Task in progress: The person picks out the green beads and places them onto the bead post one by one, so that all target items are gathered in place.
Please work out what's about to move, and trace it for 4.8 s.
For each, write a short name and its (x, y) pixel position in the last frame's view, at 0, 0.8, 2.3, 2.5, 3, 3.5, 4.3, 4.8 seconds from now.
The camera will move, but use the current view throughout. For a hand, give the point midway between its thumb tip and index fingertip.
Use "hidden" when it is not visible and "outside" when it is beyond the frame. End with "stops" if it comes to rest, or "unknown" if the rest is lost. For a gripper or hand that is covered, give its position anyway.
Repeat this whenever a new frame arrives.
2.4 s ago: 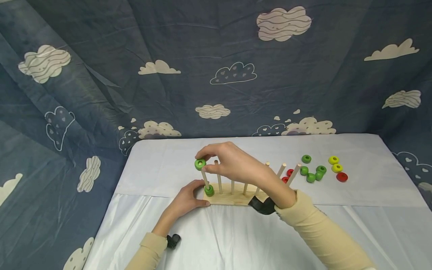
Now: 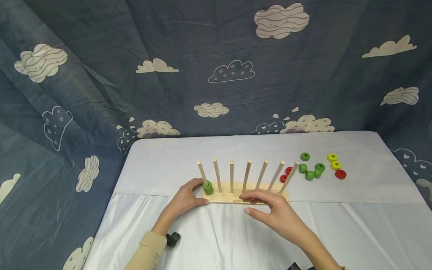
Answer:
green wooden bead: (320, 167) (320, 167) (320, 167) (320, 167) (320, 167) (323, 169) (320, 160) (314, 151)
right hand: (248, 203) (292, 203) (328, 166) (327, 166) (325, 167) (327, 167) (324, 158) (318, 150)

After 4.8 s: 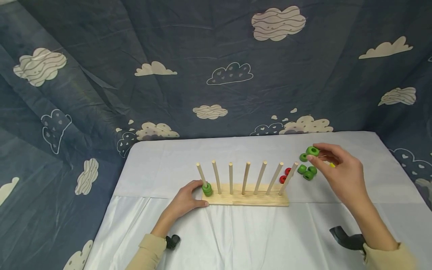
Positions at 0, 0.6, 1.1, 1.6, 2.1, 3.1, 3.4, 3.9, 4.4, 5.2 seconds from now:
green wooden bead: (313, 151) (301, 146) (282, 145) (262, 146) (243, 150) (209, 155) (201, 158) (198, 161) (198, 165) (205, 185)
right hand: (316, 151) (304, 146) (286, 149) (266, 151) (249, 154) (215, 157) (208, 159) (204, 163) stops

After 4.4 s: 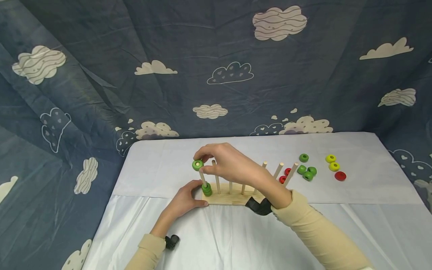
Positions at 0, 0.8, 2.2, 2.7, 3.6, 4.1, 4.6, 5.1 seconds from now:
green wooden bead: (198, 164) (205, 184) stops
right hand: (204, 167) (206, 165) (252, 211) (278, 209) (316, 186) (321, 172) stops

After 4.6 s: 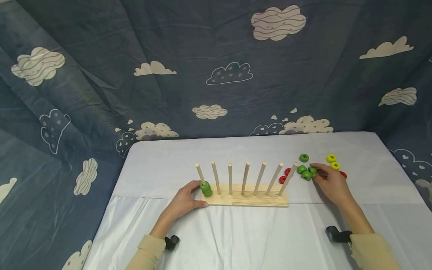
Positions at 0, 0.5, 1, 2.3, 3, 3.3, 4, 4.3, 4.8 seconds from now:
green wooden bead: (313, 170) (316, 172) (318, 174) (305, 150) (289, 142) (277, 140) (252, 143) (242, 146) (225, 150)
right hand: (318, 170) (320, 171) (322, 172) (309, 150) (294, 144) (285, 144) (259, 148) (249, 151) (232, 153)

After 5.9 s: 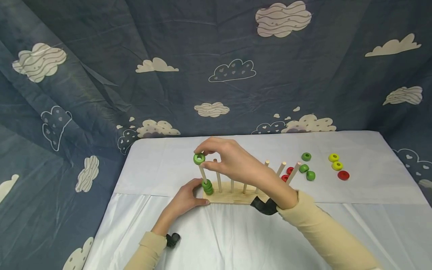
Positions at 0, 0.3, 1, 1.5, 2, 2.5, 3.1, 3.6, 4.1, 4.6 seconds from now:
green wooden bead: (199, 158) (198, 159) (202, 172) (206, 180) stops
right hand: (206, 161) (205, 162) (206, 165) (209, 163) (220, 179) (235, 201) (259, 205) (281, 203) (302, 195) (315, 181)

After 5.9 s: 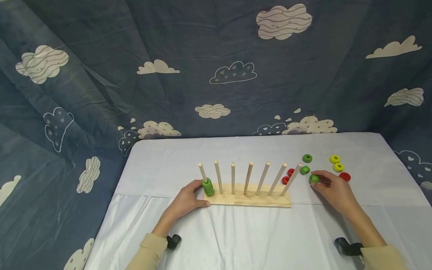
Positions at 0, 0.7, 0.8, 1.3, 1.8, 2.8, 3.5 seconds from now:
green wooden bead: (314, 179) (316, 176) (316, 175) (313, 167) (312, 159) (292, 143) (270, 142)
right hand: (317, 179) (318, 176) (318, 174) (316, 168) (313, 159) (297, 146) (277, 147)

